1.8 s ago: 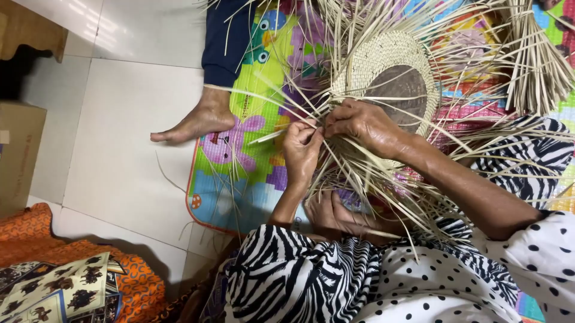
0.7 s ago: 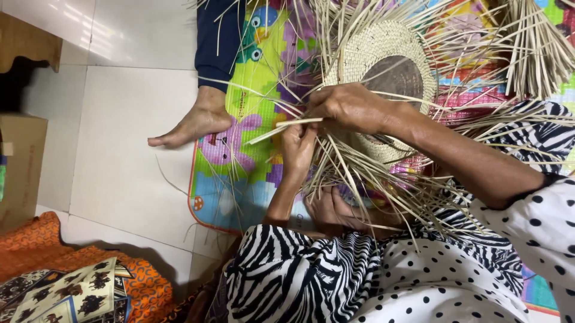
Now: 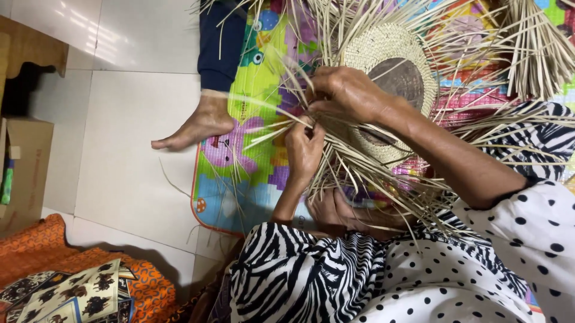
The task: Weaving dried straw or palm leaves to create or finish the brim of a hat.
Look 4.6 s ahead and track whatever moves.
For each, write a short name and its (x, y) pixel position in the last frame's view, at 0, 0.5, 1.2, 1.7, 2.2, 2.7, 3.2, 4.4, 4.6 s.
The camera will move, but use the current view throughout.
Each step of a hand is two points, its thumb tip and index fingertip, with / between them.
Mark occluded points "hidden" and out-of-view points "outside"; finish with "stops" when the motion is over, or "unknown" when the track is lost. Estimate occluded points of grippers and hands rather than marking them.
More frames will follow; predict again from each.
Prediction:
partly woven straw hat: (384, 92) (380, 87) (382, 91) (389, 90) (385, 85) (383, 81) (373, 79) (373, 88) (374, 90)
left hand: (320, 127)/(320, 126) (314, 120)/(318, 123) (320, 116)/(326, 122) (326, 118)/(323, 125) (323, 125)/(318, 124) (315, 118)/(318, 117) (317, 123)/(316, 121) (315, 119)/(305, 120) (316, 120)/(312, 117)
right hand: (315, 108)/(313, 100) (334, 122)/(331, 123) (341, 124)/(360, 109) (370, 109)/(370, 101) (331, 91)/(328, 88) (350, 106)/(351, 103) (349, 116)/(341, 101) (325, 115)/(321, 112) (319, 122)/(317, 119)

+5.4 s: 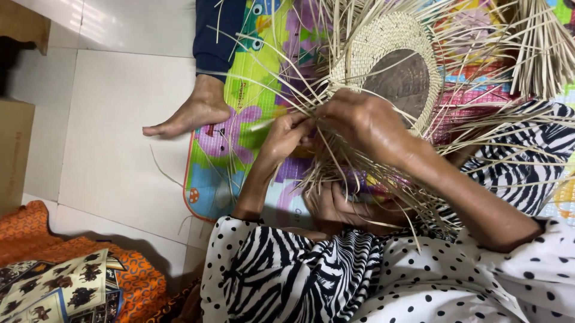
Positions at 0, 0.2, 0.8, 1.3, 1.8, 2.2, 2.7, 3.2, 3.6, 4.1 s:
left hand: (314, 124)/(318, 126) (313, 125)/(316, 124) (317, 130)/(321, 129) (312, 125)/(316, 128) (313, 123)/(317, 123) (313, 119)/(316, 131) (313, 121)/(314, 123) (315, 130)/(316, 119) (325, 120)/(324, 112) (319, 123)/(325, 115)
right hand: (330, 122)/(322, 117) (339, 116)/(330, 112) (302, 112)/(302, 107) (334, 117)/(328, 108) (316, 122)/(321, 118) (326, 131)/(325, 127) (316, 113)/(312, 105) (316, 118)/(313, 112) (328, 115)/(326, 108) (320, 107)/(327, 104)

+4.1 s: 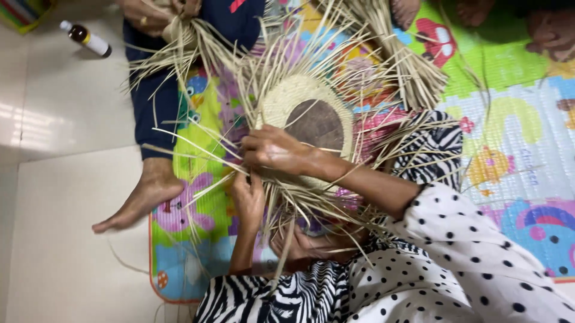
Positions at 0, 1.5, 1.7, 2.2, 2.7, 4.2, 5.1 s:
partly woven straw hat: (305, 127) (309, 130) (311, 130) (296, 131) stops
left hand: (255, 176)/(259, 168) (261, 173)/(251, 185) (259, 169)/(256, 164) (249, 166)/(248, 163) (222, 153)/(231, 157) (246, 183)/(248, 184) (245, 182)/(250, 181)
right hand: (248, 164)/(253, 160) (238, 153)/(245, 154) (223, 150)/(224, 139) (265, 172)/(266, 168) (283, 198)/(283, 191) (256, 175)/(253, 170) (245, 171)/(246, 169)

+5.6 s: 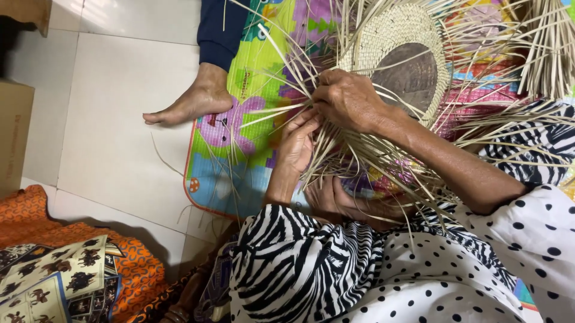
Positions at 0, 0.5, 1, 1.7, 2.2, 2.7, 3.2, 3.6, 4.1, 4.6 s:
partly woven straw hat: (394, 74) (397, 73) (398, 77) (393, 76) (394, 78) (390, 81) (389, 95) (367, 106) (364, 93) (364, 97)
left hand: (321, 117)/(320, 110) (323, 123)/(325, 118) (327, 114)/(328, 107) (320, 111)/(317, 110) (316, 101)/(314, 99) (315, 122)/(317, 116) (302, 119)/(299, 125) (298, 117)/(295, 135) (303, 114)/(297, 119) (300, 109)/(305, 120)
right hand: (319, 108)/(321, 103) (320, 112)/(322, 110) (340, 121)/(348, 117) (350, 135)/(357, 129) (354, 135)/(358, 128) (355, 133)/(356, 125) (340, 146)/(344, 132) (329, 154)/(332, 149) (337, 144)/(339, 140) (338, 150)/(340, 146)

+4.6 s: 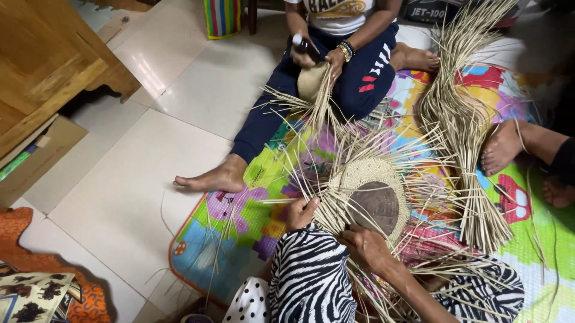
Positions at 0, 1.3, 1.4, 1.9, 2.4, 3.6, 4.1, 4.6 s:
partly woven straw hat: (367, 205) (367, 195) (366, 194) (363, 191) (363, 192) (359, 194) (361, 194) (365, 197)
left hand: (317, 200)/(317, 210) (321, 195)/(313, 215) (318, 195)/(312, 215) (327, 198)/(316, 206) (319, 186)/(307, 200) (317, 187)/(312, 199) (319, 185)/(315, 200) (315, 213)/(317, 212)
right hand: (339, 242)/(341, 240) (349, 229)/(347, 221) (348, 223)/(349, 211) (339, 219)/(335, 210) (324, 249)/(331, 229) (317, 249)/(318, 225) (323, 251)/(325, 231) (350, 221)/(366, 193)

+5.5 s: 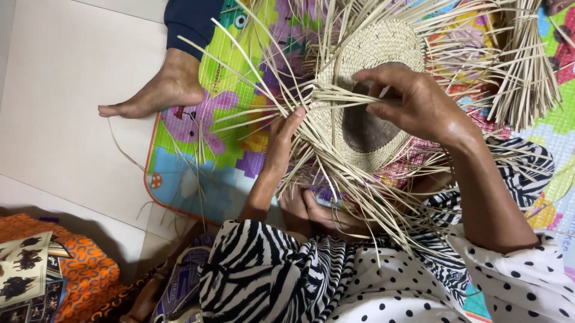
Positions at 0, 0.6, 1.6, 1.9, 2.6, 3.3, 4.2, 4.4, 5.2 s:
partly woven straw hat: (370, 95) (370, 97) (378, 93) (380, 94) (384, 100) (395, 103) stops
single dried straw strand: hidden hidden hidden hidden hidden outside (446, 169) (458, 173) (352, 179)
left hand: (296, 115)/(301, 126) (302, 116)/(292, 127) (309, 112)/(298, 137) (315, 111)/(303, 135) (328, 116)/(305, 125) (345, 161)/(330, 131) (386, 191)/(388, 194) (383, 193)/(384, 197) (336, 182)/(338, 183)
right hand: (372, 106)/(354, 79) (370, 78)/(360, 66) (346, 137)/(347, 112) (329, 158)/(347, 117) (529, 248)/(528, 234) outside (508, 156)/(499, 155) (569, 172)/(559, 171) (384, 169)/(367, 156)

